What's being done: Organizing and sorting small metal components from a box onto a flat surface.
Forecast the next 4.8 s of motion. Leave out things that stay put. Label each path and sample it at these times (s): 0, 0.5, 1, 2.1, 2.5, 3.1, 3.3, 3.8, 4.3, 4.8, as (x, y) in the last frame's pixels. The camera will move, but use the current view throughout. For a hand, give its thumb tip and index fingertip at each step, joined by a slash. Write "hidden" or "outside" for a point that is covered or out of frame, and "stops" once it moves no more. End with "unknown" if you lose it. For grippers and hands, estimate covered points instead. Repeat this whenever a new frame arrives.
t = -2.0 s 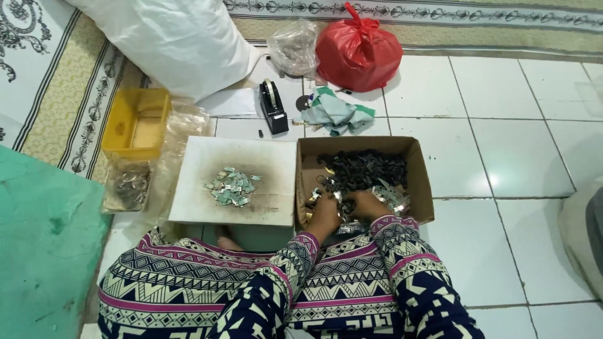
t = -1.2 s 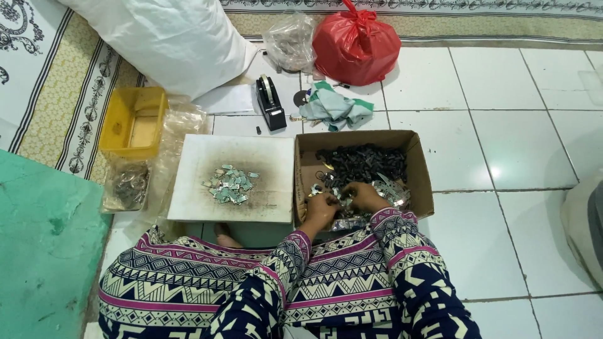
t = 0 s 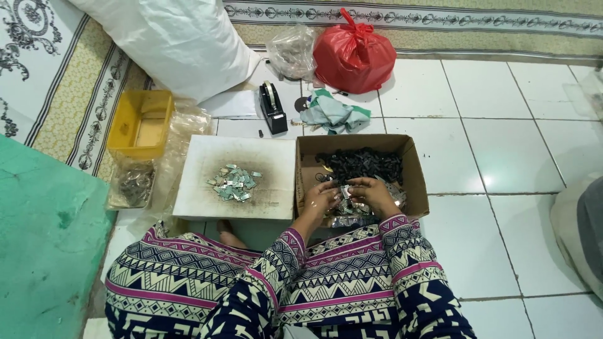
handful of small silver metal pieces: (345, 193) (300, 186) (217, 181) hidden hidden hidden hidden hidden hidden hidden
handful of small silver metal pieces: hidden hidden hidden hidden (335, 201) (336, 204) (336, 203) (335, 196) (340, 195) (307, 185)
left hand: (334, 191)/(331, 181) (293, 187)/(288, 175) (209, 175)/(208, 170) (328, 208)/(335, 203) (324, 207)/(326, 201) (326, 210)/(329, 203) (327, 210)/(330, 206) (331, 202)/(330, 189) (337, 198)/(330, 184) (305, 189)/(301, 174)
right hand: (348, 192)/(350, 183) (306, 187)/(306, 175) (220, 184)/(219, 170) (350, 210)/(345, 204) (344, 214)/(341, 204) (344, 216)/(341, 210) (343, 215)/(342, 213) (341, 198)/(342, 196) (344, 192)/(345, 191) (311, 181)/(313, 181)

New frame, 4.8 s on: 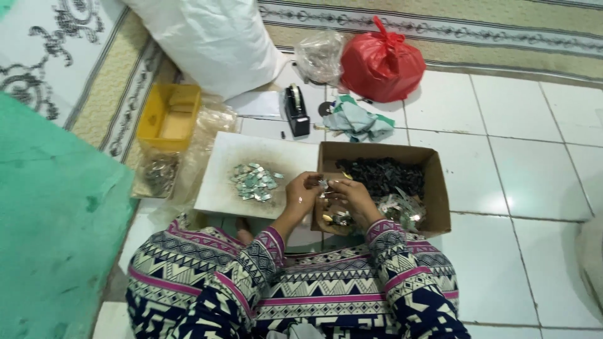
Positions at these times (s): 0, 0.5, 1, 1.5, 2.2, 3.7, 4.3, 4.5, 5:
handful of small silver metal pieces: (324, 186) (256, 175) hidden hidden hidden hidden hidden hidden hidden
handful of small silver metal pieces: hidden hidden hidden (345, 200) (346, 203) (356, 195) (357, 190) (351, 185) (280, 173)
left hand: (322, 190)/(319, 175) (247, 175)/(251, 164) (333, 204)/(339, 194) (337, 211)/(336, 202) (339, 208)/(341, 208) (347, 191)/(346, 186) (345, 189)/(344, 181) (342, 186)/(338, 175) (275, 178)/(270, 160)
right hand: (330, 183)/(331, 183) (255, 189)/(258, 175) (361, 199)/(357, 191) (357, 205)/(347, 194) (354, 211)/(356, 206) (360, 194)/(362, 192) (363, 192)/(365, 189) (357, 188)/(361, 186) (279, 177)/(283, 176)

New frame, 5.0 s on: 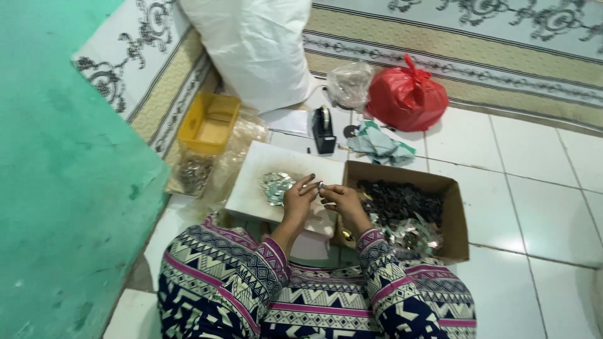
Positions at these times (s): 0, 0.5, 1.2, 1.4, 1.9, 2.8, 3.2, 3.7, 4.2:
handful of small silver metal pieces: (319, 188) (281, 183) hidden hidden hidden hidden hidden hidden hidden
handful of small silver metal pieces: hidden hidden hidden hidden (376, 230) (381, 225) (381, 224) (385, 218) (349, 204)
left hand: (316, 192)/(312, 174) (274, 175)/(270, 163) (371, 229)/(378, 221) (370, 232)/(373, 229) (369, 243)/(368, 237) (375, 223)/(376, 217) (381, 229)/(377, 219) (385, 221)/(378, 214) (345, 206)/(345, 197)
right hand: (319, 192)/(321, 191) (284, 191)/(285, 186) (405, 238)/(404, 232) (396, 237)/(393, 229) (385, 246)/(384, 236) (388, 229)/(388, 226) (386, 227)/(385, 222) (390, 222)/(390, 216) (349, 211)/(353, 204)

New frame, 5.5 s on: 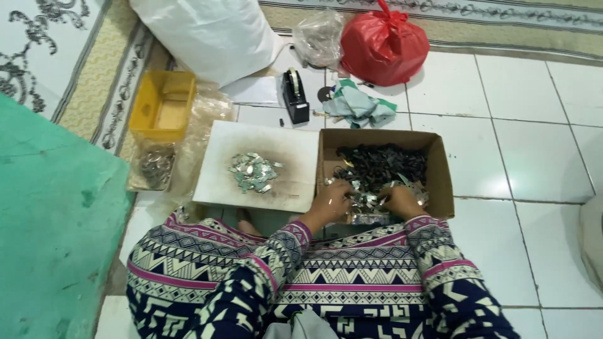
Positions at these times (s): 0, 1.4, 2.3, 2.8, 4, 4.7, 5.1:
handful of small silver metal pieces: hidden hidden (358, 197) (355, 198) (358, 180) (266, 169) (248, 167)
left hand: (350, 198)/(354, 191) (346, 205)/(345, 196) (348, 206)/(348, 204) (348, 204)/(349, 201) (353, 180)/(350, 178) (260, 171)/(259, 169) (238, 162)/(232, 157)
right hand: (381, 207)/(377, 200) (382, 182)/(383, 174) (368, 212)/(369, 202) (365, 210)/(363, 206) (363, 178)/(365, 180) (265, 175)/(268, 175) (260, 171)/(259, 162)

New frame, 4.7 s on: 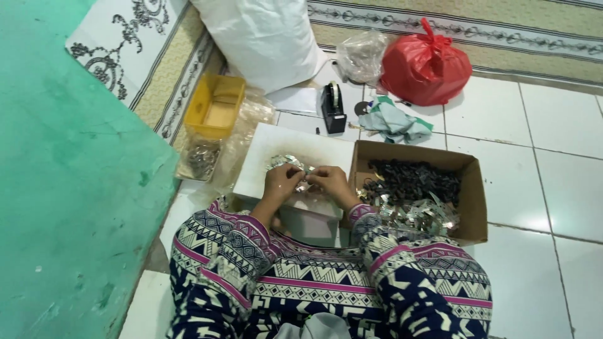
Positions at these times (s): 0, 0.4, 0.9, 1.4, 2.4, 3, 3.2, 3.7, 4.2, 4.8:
handful of small silver metal pieces: (307, 174) (291, 171) hidden hidden hidden hidden hidden hidden hidden hidden
left hand: (302, 175)/(300, 174) (283, 165)/(277, 160) (349, 189)/(356, 176) (380, 219)/(380, 210) (380, 207)/(380, 206) (380, 197)/(377, 188) (377, 205)/(372, 207) (384, 217)/(381, 216) (386, 205)/(384, 204) (391, 208)/(389, 202)
right hand: (306, 179)/(309, 180) (301, 175)/(301, 167) (418, 203)/(416, 195) (402, 221)/(396, 210) (397, 220)/(396, 218) (393, 222)/(391, 209) (399, 224)/(392, 206) (397, 226)/(397, 218) (397, 218)/(396, 216) (397, 202)/(397, 199)

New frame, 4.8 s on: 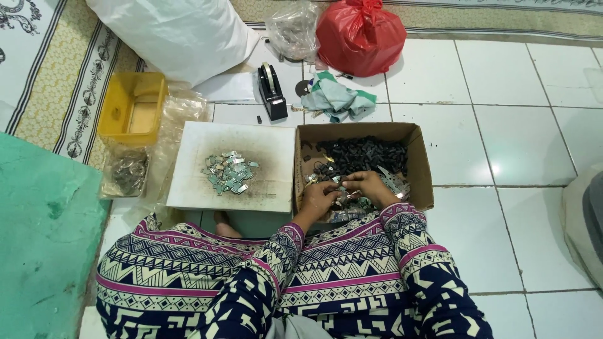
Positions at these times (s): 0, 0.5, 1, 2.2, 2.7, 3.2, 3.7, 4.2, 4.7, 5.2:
handful of small silver metal pieces: (341, 188) (341, 184) (338, 181) (221, 162) hidden hidden hidden hidden hidden hidden
left hand: (339, 193)/(337, 186) (335, 185)/(333, 178) (334, 182)/(329, 176) (212, 165)/(212, 159) (212, 163)/(211, 161) (289, 179)/(286, 174) (330, 204)/(327, 194) (330, 204)/(330, 201) (334, 200)/(331, 198) (333, 188)/(333, 183)
right hand: (345, 185)/(346, 181) (345, 185)/(345, 183) (342, 186)/(342, 184) (225, 171)/(226, 166) (253, 167)/(250, 161) (362, 192)/(362, 187) (344, 205)/(341, 194) (345, 208)/(347, 199) (343, 203)/(343, 200) (345, 187)/(345, 185)

